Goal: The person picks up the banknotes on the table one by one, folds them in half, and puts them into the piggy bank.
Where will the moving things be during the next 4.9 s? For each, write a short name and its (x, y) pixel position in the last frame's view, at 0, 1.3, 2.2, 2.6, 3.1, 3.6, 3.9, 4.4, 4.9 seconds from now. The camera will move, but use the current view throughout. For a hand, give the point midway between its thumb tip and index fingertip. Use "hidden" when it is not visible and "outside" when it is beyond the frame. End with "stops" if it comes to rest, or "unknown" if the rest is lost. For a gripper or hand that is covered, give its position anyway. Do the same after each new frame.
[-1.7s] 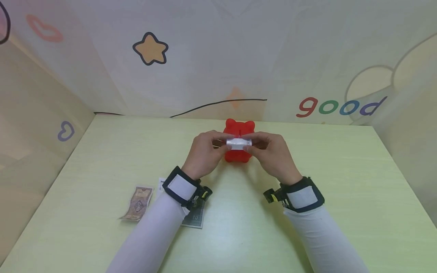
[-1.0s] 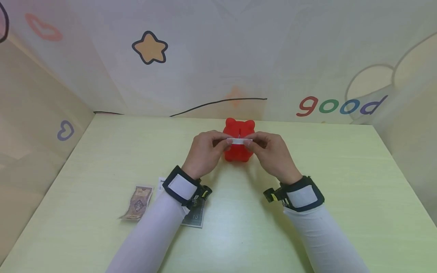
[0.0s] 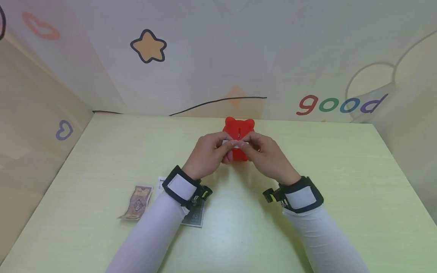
white folded banknote: (236, 144) (237, 145) (238, 144) (238, 141) (240, 138) (258, 124) (265, 121) (263, 118) (259, 130)
left hand: (239, 146) (238, 149) (235, 149) (234, 147) (235, 145) (233, 133) (240, 131) (243, 135) (244, 134)
right hand: (240, 146) (240, 145) (245, 145) (246, 142) (250, 136) (268, 123) (274, 119) (273, 119) (263, 128)

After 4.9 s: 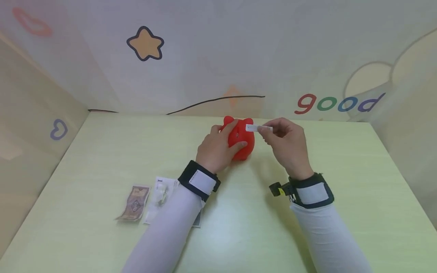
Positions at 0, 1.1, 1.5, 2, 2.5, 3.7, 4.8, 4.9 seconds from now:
white folded banknote: (258, 129) (244, 130) (240, 128) (239, 127) (239, 130) hidden hidden hidden
right hand: (261, 127) (245, 125) (239, 124) (243, 120) (242, 127) (241, 131) stops

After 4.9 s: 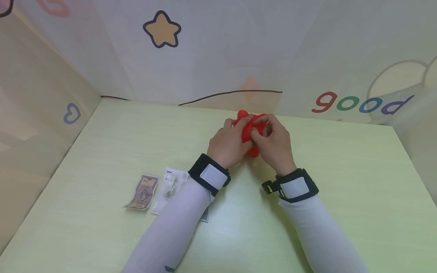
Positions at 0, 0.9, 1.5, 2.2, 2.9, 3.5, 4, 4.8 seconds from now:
dark green banknote: (206, 215) (206, 215) (206, 215) (206, 215) (221, 194) (246, 172) (265, 154) (274, 136)
left hand: (252, 131) (253, 131) (236, 139) (211, 171) (210, 170) (229, 160) (244, 151) (252, 137)
right hand: (255, 128) (255, 130) (240, 141) (219, 174) (223, 172) (244, 152) (262, 136) (273, 122)

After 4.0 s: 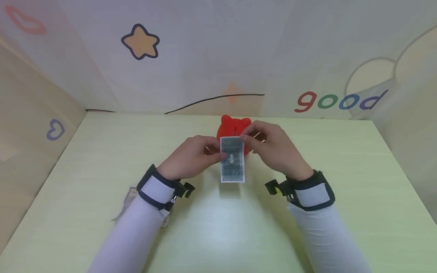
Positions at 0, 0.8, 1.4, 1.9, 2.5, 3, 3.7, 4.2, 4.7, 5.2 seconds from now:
dark green banknote: (232, 159) (240, 141) (239, 140) (238, 138) (237, 141) (235, 140) (239, 138) stops
left hand: (229, 154) (235, 140) (233, 134) (230, 130) stops
right hand: (244, 138) (254, 124) (249, 130) stops

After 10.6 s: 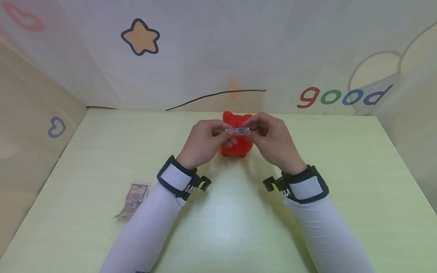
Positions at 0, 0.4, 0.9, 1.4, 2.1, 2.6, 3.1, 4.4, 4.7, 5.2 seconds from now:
dark green banknote: (238, 132) (237, 133) (238, 134) (237, 134) (237, 128) (237, 123) (245, 119) (241, 129) stops
left hand: (237, 134) (237, 135) (239, 137) (238, 137) (235, 133) (235, 129) (234, 125) (238, 134) stops
right hand: (245, 130) (242, 133) (241, 134) (240, 135) (243, 131) (245, 120) (250, 117) (241, 128) (238, 125) (239, 125)

